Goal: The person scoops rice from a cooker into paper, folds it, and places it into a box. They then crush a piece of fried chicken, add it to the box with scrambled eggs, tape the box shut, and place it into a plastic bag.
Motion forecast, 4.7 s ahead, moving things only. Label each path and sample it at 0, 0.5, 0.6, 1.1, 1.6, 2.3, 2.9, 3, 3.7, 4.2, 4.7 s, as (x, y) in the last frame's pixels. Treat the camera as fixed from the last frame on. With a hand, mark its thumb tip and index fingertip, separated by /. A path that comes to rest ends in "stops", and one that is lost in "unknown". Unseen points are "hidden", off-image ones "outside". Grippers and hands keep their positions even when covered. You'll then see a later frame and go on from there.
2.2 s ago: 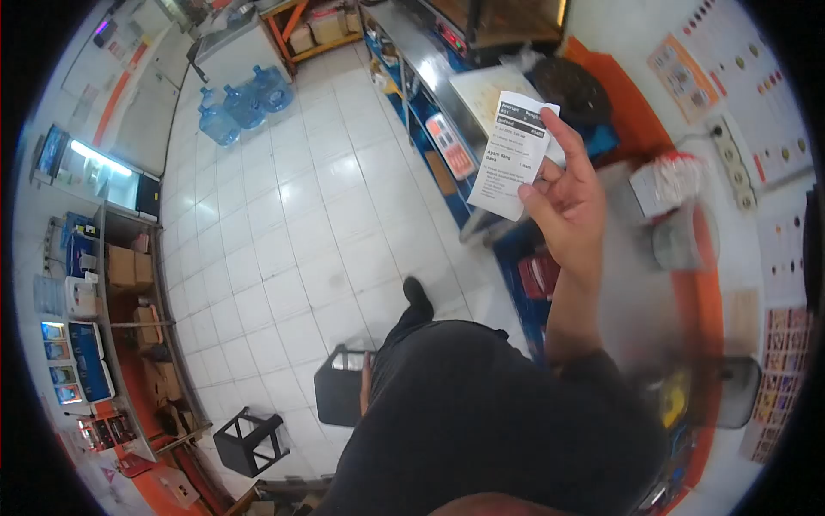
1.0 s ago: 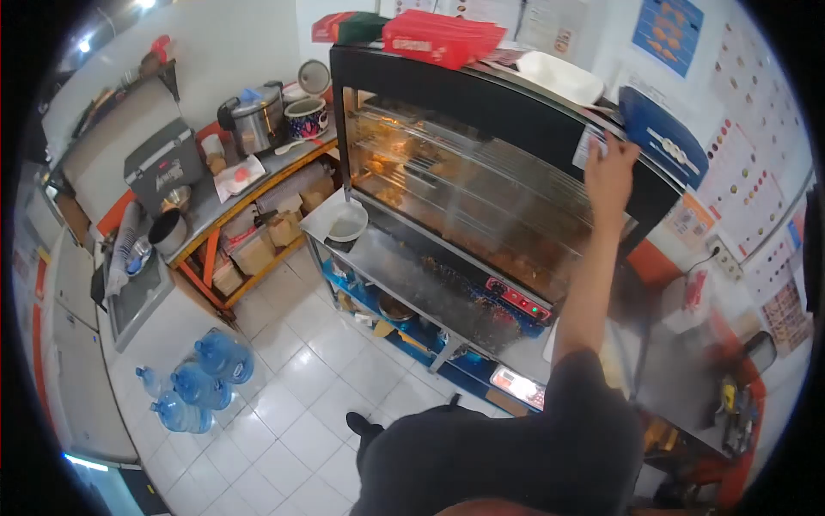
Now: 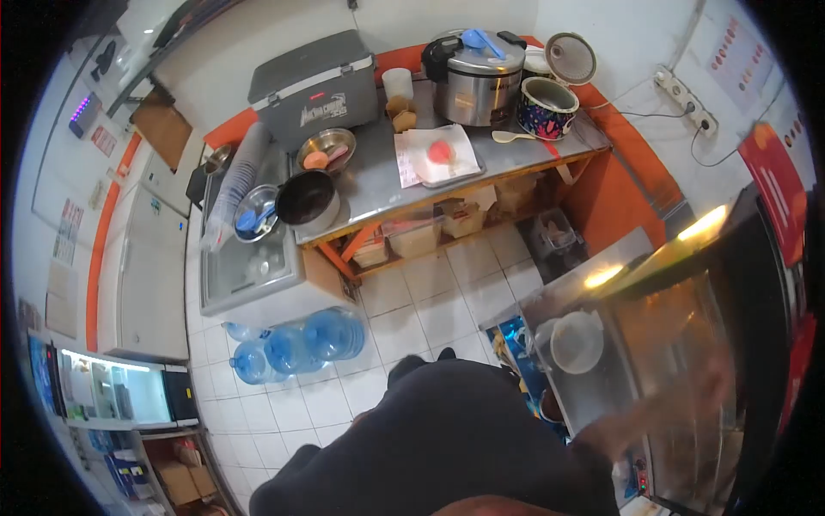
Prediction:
blue rice scoop: (480, 41) (480, 41) (480, 41) (476, 37) (525, 78) (468, 52) (467, 64) (471, 56) (467, 62) (467, 58) (457, 78)
silver rice cooker lid: (482, 53) (482, 53) (482, 53) (477, 49) (492, 31) (507, 9) (510, 11) (509, 11) (506, 11) (503, 9) (477, 36)
portion of white rice: hidden hidden hidden hidden hidden hidden hidden hidden hidden (464, 68) (457, 90)
left hand: (378, 415)/(378, 411) (414, 174)/(409, 174) (423, 107)/(415, 101) (445, 42)/(436, 26) outside outside outside outside outside outside (449, 12)/(449, 6)
right hand: (711, 362)/(707, 357) (473, 75)/(479, 75) (470, 62)/(475, 59) (489, 47)/(492, 38) (539, 74)/(538, 78) (481, 47)/(482, 49) (479, 60)/(480, 64) (482, 53)/(479, 56) (479, 59)/(479, 61) (480, 54)/(478, 60) (468, 79)/(466, 82)

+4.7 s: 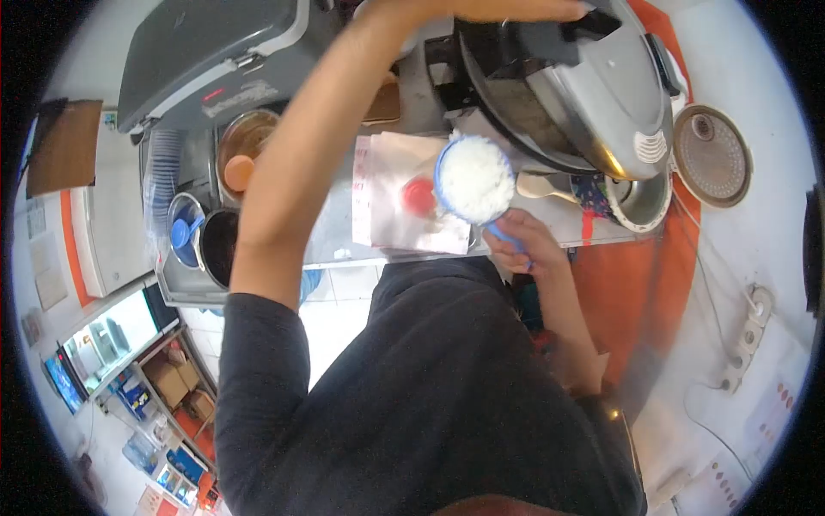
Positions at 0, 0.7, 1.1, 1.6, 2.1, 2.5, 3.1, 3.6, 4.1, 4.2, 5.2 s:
blue rice scoop: (480, 190) (464, 210) (427, 199) (422, 208) (605, 127) (597, 128) (542, 236) (537, 185) (633, 178) (626, 124) (600, 80)
silver rice cooker lid: (603, 90) (570, 103) stops
small jar with red lid: (419, 196) (421, 192) (365, 201) (304, 212) stops
portion of white rice: (476, 179) (472, 194) (427, 184) (425, 189) (423, 193) (423, 193) (423, 193) (423, 193) (423, 193) (423, 193) hidden
left hand: (575, 8)/outside (424, 214)/(427, 189) (318, 207)/(302, 191) (385, 248)/(390, 243) (379, 240)/(378, 238) (385, 241)/(381, 228) (385, 214)/(385, 206) (392, 222)/(390, 211) (395, 205)/(396, 196) (397, 198)/(398, 191) (386, 182)/(386, 173)
right hand: (501, 219)/(492, 223) (474, 244)/(464, 245) (445, 222)/(441, 212) (445, 237)/(441, 213) (618, 194)/(644, 163) (450, 217)/(459, 206) (519, 230)/(531, 219) (527, 180)/(537, 189) (616, 210)/(638, 204) (615, 176)/(638, 165) (424, 210)/(429, 196)

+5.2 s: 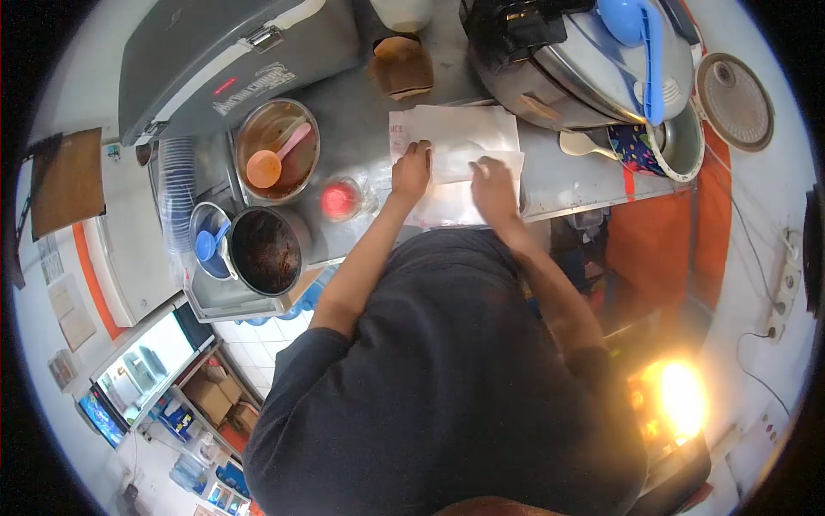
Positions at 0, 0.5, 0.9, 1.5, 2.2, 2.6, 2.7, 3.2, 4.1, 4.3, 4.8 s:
white rice wrapping paper: (464, 152) (457, 156) (455, 154) (467, 152) (462, 152) (463, 155) (464, 157) (468, 161) (441, 205) (402, 259) (345, 348)
left hand: (428, 154)/(427, 145) (430, 181)/(411, 163) (431, 140)/(418, 120) (462, 167)/(467, 162) (442, 166)/(438, 153) (440, 162)/(437, 160) (443, 170)/(441, 168) (444, 159)/(445, 145) (452, 197)/(456, 181) (419, 261)/(426, 236) (328, 345)/(344, 331)
right hand: (474, 178)/(477, 163) (477, 189)/(467, 161) (480, 188)/(461, 164) (480, 187)/(463, 166) (496, 159)/(488, 141) (488, 150)/(486, 144) (489, 163)/(488, 159) (490, 157)/(489, 151) (461, 217)/(442, 172) (418, 247)/(396, 230) (338, 218)/(325, 202)

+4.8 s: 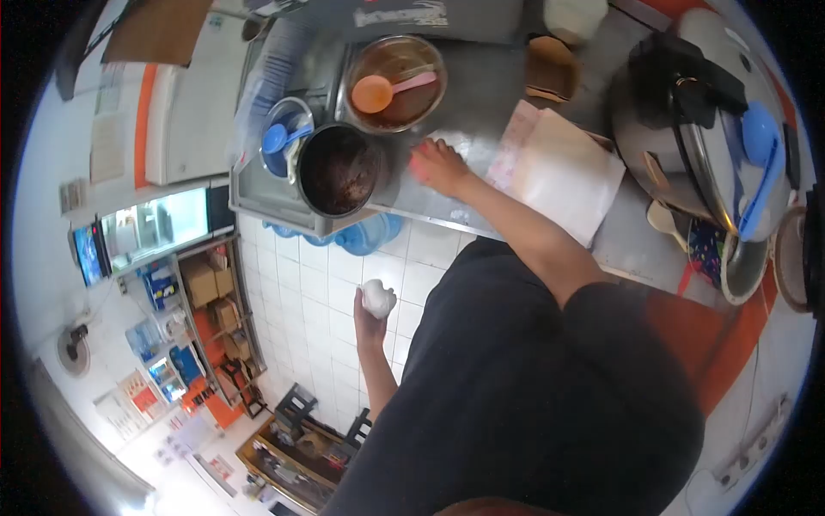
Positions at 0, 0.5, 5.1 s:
small jar with red lid: (423, 165) (554, 181) hidden
white rice wrapping paper: (376, 298) (444, 233) hidden
left hand: (356, 287)/(377, 281) (437, 232)/(436, 214) unknown
right hand: (428, 173)/(422, 152) (538, 192)/(553, 162) unknown

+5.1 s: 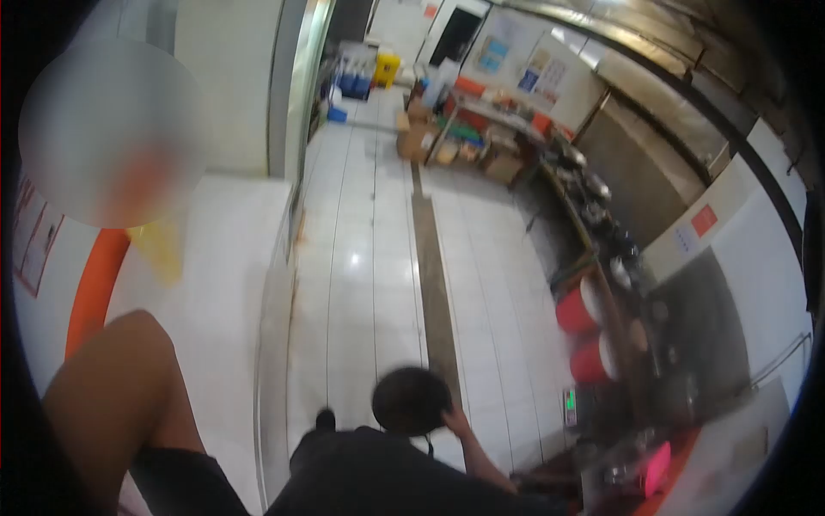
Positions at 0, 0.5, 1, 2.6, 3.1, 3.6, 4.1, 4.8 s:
black inner cooking pot: hidden hidden (383, 126) (270, 90) hidden hidden hidden hidden

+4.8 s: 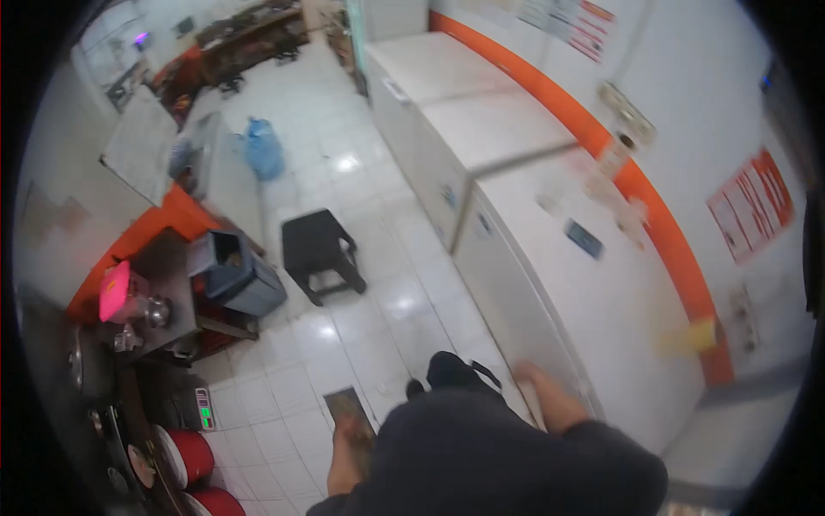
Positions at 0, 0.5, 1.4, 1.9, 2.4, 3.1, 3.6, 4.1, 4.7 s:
left hand: (354, 413)/(356, 412) (331, 243)/(331, 248) (290, 62)/(289, 64) (282, 114)/(281, 119) (245, 87)/(243, 90) (223, 89)/(224, 92) (161, 111)/(161, 112) (108, 96)/(106, 99) (94, 111)/(95, 112)
right hand: (511, 380)/(514, 377) (448, 224)/(448, 227) (365, 88)/(369, 92) (282, 50)/(282, 52) (285, 56)/(286, 58) (210, 73)/(210, 75) (203, 78)/(205, 80) (182, 97)/(183, 98) (172, 102)/(173, 104)

